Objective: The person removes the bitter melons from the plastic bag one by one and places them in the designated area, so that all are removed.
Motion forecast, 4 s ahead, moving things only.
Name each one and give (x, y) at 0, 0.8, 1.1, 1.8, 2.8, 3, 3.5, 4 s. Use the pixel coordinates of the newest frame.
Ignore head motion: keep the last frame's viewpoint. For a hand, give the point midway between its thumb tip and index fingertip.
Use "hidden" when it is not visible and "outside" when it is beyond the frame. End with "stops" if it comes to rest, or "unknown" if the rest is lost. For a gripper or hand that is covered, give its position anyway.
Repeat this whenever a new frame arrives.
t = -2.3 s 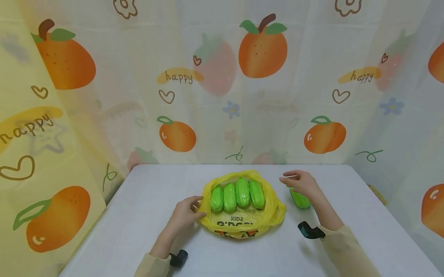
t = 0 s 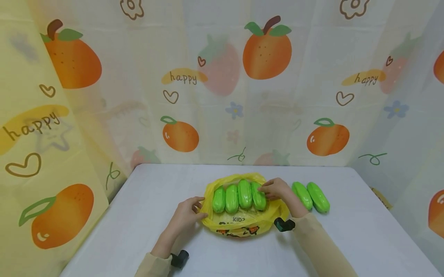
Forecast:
green bitter melon: (258, 196) (258, 197) (258, 198) (257, 198) (263, 193) (264, 192) (269, 190) (278, 189)
right hand: (257, 188) (256, 192) (254, 194) (255, 196) (260, 190) (261, 189) (266, 187) (275, 186)

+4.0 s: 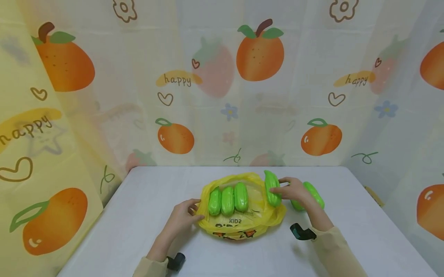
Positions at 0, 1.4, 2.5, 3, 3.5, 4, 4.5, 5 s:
green bitter melon: (273, 189) (300, 187) (318, 188) (327, 190) (333, 192) (335, 193) (334, 196) (332, 198)
right hand: (270, 186) (297, 184) (316, 185) (324, 187) (331, 188) (332, 190) (332, 193) (330, 194)

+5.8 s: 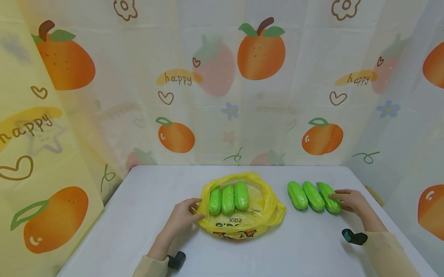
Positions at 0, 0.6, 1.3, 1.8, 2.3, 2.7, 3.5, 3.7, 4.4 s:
right hand: (327, 193) (327, 192) (326, 193) (327, 193) (328, 193) (329, 193) (332, 191) (330, 188) (309, 182)

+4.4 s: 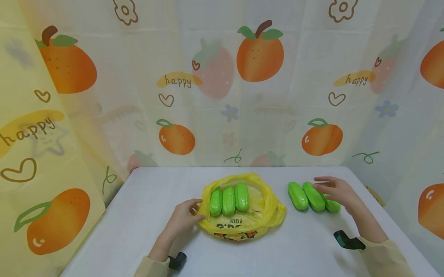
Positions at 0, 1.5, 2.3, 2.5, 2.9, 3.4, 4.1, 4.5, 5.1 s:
right hand: (309, 182) (262, 181) (247, 183) (245, 184) (242, 184) (240, 188) (239, 190) (239, 193) (239, 194)

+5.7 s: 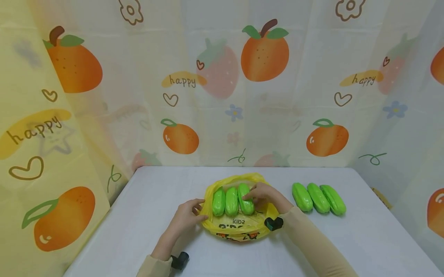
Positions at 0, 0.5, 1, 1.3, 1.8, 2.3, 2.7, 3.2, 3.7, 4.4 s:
green bitter melon: (246, 199) (247, 196) (248, 195) (249, 193) (253, 192) (256, 192) (260, 192) (266, 193) (272, 195) (282, 199)
right hand: (242, 198) (243, 193) (246, 190) (246, 189) (250, 188) (253, 187) (257, 188) (262, 189) (268, 191) (279, 195)

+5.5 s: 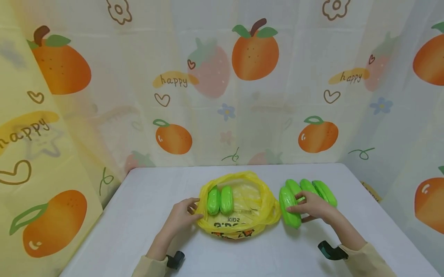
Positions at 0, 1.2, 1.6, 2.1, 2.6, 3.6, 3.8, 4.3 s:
green bitter melon: (290, 208) (301, 221) (304, 225) (307, 227) stops
right hand: (287, 204) (297, 215) (300, 218) (303, 220) (304, 222) (305, 221) (306, 221) (309, 218)

